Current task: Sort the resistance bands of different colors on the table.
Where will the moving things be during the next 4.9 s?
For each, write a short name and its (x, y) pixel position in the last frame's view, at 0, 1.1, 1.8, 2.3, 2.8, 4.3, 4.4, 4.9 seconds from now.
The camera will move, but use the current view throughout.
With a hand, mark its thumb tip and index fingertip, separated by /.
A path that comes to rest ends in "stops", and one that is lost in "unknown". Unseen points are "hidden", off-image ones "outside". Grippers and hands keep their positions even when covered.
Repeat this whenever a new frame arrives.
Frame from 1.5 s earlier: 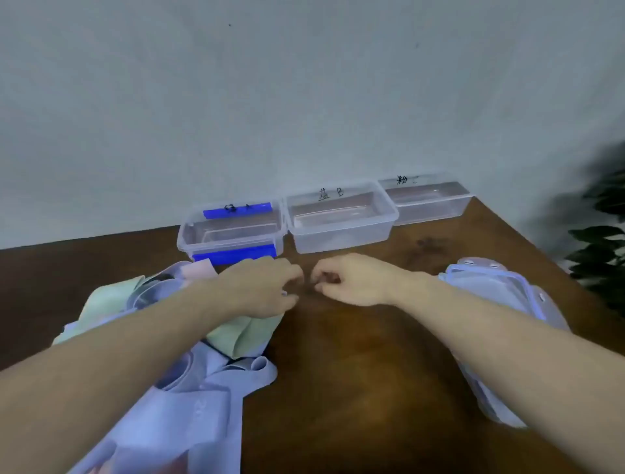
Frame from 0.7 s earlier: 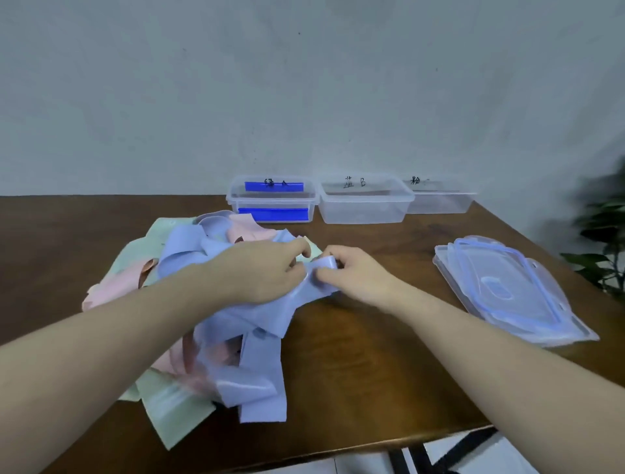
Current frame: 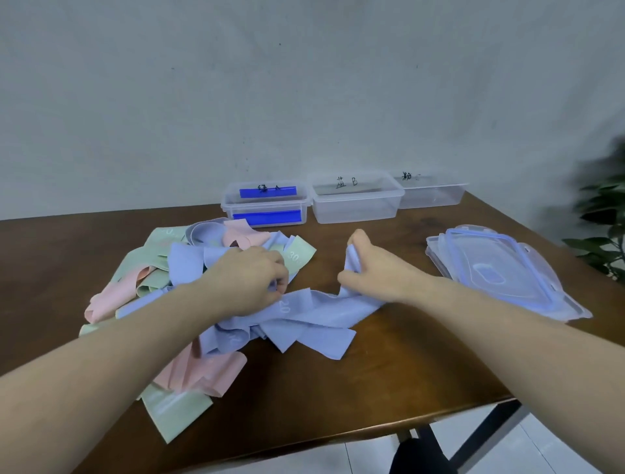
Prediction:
blue resistance band: (317, 308) (369, 318) (366, 236) (362, 238) (365, 217) (361, 213) (360, 212) (368, 224)
blue resistance band: (190, 264) (190, 264) (190, 264) (190, 264) (190, 264) (190, 264) (190, 264) (217, 256)
left hand: (283, 284)/(280, 290) (331, 184)/(340, 184) (349, 206)/(350, 188) (349, 245)/(344, 246) (342, 209)/(352, 207) (342, 210)/(356, 208) (335, 209)/(347, 207) (290, 246)/(294, 244)
right hand: (341, 273)/(358, 260) (392, 259)/(401, 248) (383, 214)/(393, 201) (376, 246)/(375, 236) (377, 210)/(377, 211) (382, 223)/(372, 225) (388, 220)/(380, 220) (324, 265)/(312, 260)

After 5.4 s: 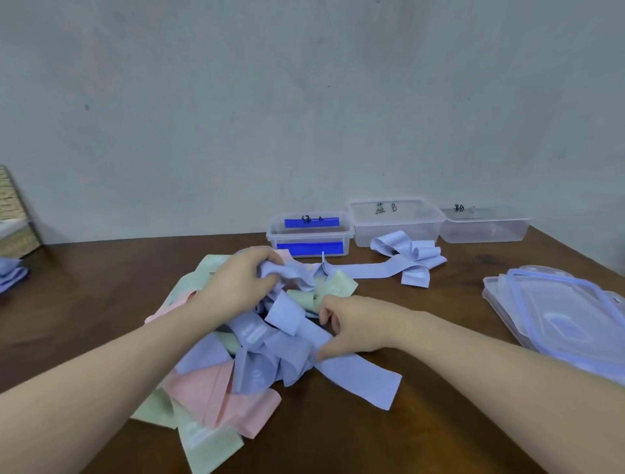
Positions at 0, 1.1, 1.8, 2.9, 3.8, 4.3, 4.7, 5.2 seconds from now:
blue resistance band: (288, 276) (409, 222) (391, 248) (399, 249) (399, 249) (399, 249) (399, 249) hidden
blue resistance band: (266, 359) (266, 359) (266, 359) (315, 327) (361, 355) (390, 296) (380, 313) (405, 285)
blue resistance band: (253, 259) (253, 259) (253, 259) (253, 259) (275, 270) (305, 228) (346, 229) (366, 233)
left hand: (273, 274)/(280, 269) (396, 213)/(400, 203) (362, 262)/(372, 259) (287, 365)/(267, 337) (273, 247)/(267, 256) (310, 197)/(315, 201) (353, 187)/(369, 180) (351, 203)/(348, 210)
right hand: (314, 356)/(325, 328) (433, 217)/(438, 217) (404, 236)/(406, 225) (346, 305)/(361, 297) (366, 367)/(359, 339) (398, 287)/(412, 280) (372, 276)/(366, 256) (401, 250)/(425, 252)

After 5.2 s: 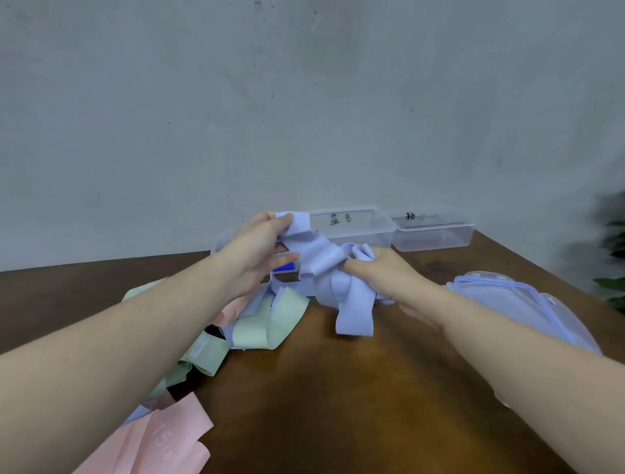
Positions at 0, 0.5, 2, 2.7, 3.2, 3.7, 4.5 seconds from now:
blue resistance band: (355, 301) (365, 259) hidden hidden hidden hidden hidden
blue resistance band: (312, 249) (342, 257) hidden hidden hidden hidden hidden
pink resistance band: (231, 311) (231, 311) hidden (217, 296) (230, 286) (274, 289) (416, 229)
pink resistance band: (126, 330) (126, 330) (126, 330) (126, 330) (153, 324) (278, 276) (395, 246)
green resistance band: (207, 352) (207, 352) (207, 352) (181, 331) (168, 319) (226, 293) (274, 339)
left hand: (292, 218)/(288, 227) (327, 261)/(334, 259) (261, 297)/(261, 290) (183, 297)/(173, 281) (164, 272)/(162, 277) (245, 239)/(248, 239) (342, 262)/(350, 256)
right hand: (346, 267)/(370, 267) (356, 234)/(375, 225) (341, 274)/(328, 272) (225, 292)/(238, 299) (240, 256)/(231, 251) (253, 248)/(251, 257) (420, 192)/(431, 188)

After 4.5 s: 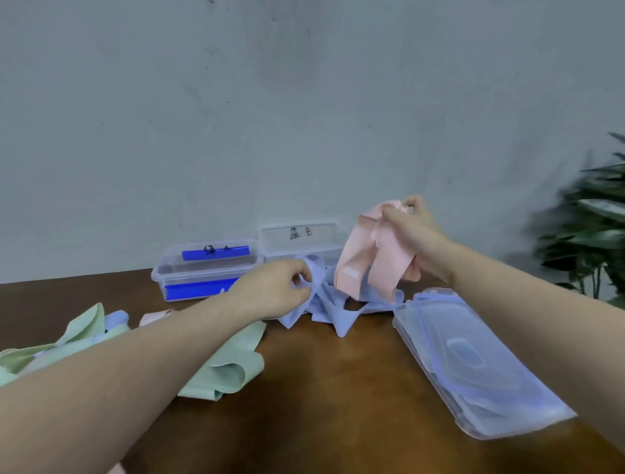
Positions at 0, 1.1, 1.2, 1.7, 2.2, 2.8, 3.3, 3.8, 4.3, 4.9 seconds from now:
pink resistance band: (379, 249) (405, 276) (412, 273) stops
green resistance band: (223, 373) (223, 373) (223, 373) (223, 373) (223, 373) (223, 373) (231, 374) (227, 356) (168, 332) (177, 337)
green resistance band marked 30: (242, 342) (242, 342) (242, 342) (242, 342) (242, 342) (242, 342) (249, 336) (254, 357) (199, 320) (202, 332)
blue resistance band: (38, 410) (38, 410) (38, 410) (38, 410) (38, 410) (150, 334) (182, 321) (246, 310) (268, 334) (271, 331)
left hand: (303, 284)/(311, 277) (327, 267)/(332, 268) (331, 279)/(339, 279) (257, 327)/(264, 323) (140, 388)/(149, 352) (180, 344)/(193, 321) (185, 392)/(218, 349) (184, 360)/(192, 359) (148, 310)/(162, 285) (150, 313)/(176, 302)
right hand: (382, 210)/(393, 206) (393, 247)/(395, 260) (390, 246)/(386, 249) (313, 291)/(301, 288) (225, 325)/(203, 329) (215, 312)/(203, 291) (242, 292)/(239, 296) (309, 264)/(298, 272) (331, 270)/(335, 276) (293, 312)/(278, 313)

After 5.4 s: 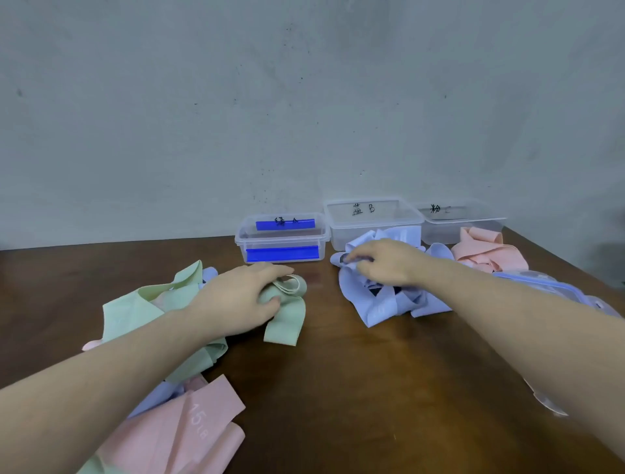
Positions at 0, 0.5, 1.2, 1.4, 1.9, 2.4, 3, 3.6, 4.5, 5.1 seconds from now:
blue resistance band: (376, 293) (372, 313) hidden hidden hidden hidden hidden hidden hidden hidden
pink resistance band: (241, 281) (241, 281) (239, 291) (245, 271) (289, 243) (420, 231) (476, 250) (496, 237) hidden hidden
blue resistance band: (209, 275) (209, 273) (208, 271) (212, 274) (243, 249) (343, 227) (390, 269) (384, 271) hidden hidden
pink resistance band marked 15 LB: (176, 433) (176, 433) (176, 433) (176, 433) (176, 433) (176, 433) (176, 433) (176, 433) (176, 433) (251, 351)
blue resistance band: (156, 397) (156, 397) (156, 397) (156, 397) (156, 397) hidden hidden hidden (134, 394) (146, 396)
left hand: (280, 293)/(293, 264) (233, 303)/(239, 285) (213, 265)/(208, 257) (209, 269)/(196, 280) (233, 220)/(229, 235) (330, 186)/(334, 183) (383, 269)/(386, 275) (363, 267)/(368, 265) (140, 390)/(142, 392) (142, 400)/(159, 384)
right hand: (360, 262)/(342, 266) (294, 272)/(277, 273) (250, 288)/(246, 290) (257, 273)/(257, 271) (303, 237)/(293, 230) (430, 233)/(414, 227) (478, 248)/(480, 261) (436, 250)/(423, 249) (189, 395)/(192, 377) (265, 345)/(264, 342)

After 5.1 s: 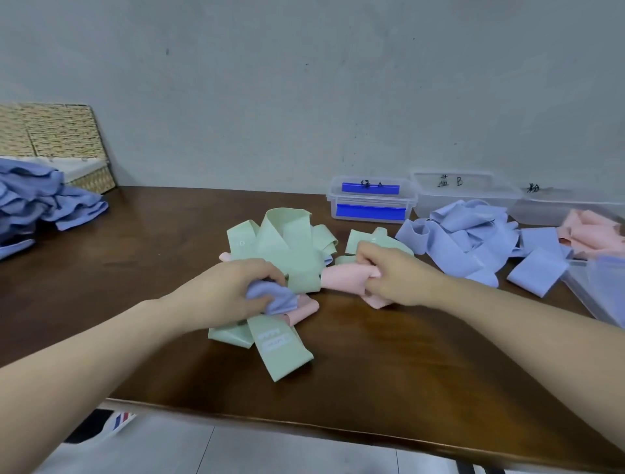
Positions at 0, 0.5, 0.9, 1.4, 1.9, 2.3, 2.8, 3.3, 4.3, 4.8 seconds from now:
pink resistance band marked 15 LB: (352, 281) (315, 304) (293, 299) (384, 253) (509, 228) (580, 208) (573, 228) (566, 222) (569, 228) (616, 223)
blue resistance band: (271, 296) (285, 241) (267, 279) (283, 278) (402, 237) (495, 216) (500, 246) (491, 252) (462, 219) (465, 218)
left hand: (271, 297)/(284, 288) (270, 226)/(294, 216) (260, 254)/(299, 262) (285, 255)/(313, 258) (413, 210)/(451, 214) (492, 192)/(527, 188) (529, 229)/(536, 234) (522, 244)/(546, 252) (457, 193)/(457, 197) (462, 193)/(475, 191)
right hand: (363, 278)/(366, 273) (314, 316)/(306, 297) (302, 294)/(306, 293) (395, 247)/(404, 248) (537, 191)/(547, 192) (612, 178)/(619, 181) (604, 228)/(604, 205) (550, 235)/(531, 224) (553, 231)/(549, 220) (521, 214)/(518, 224)

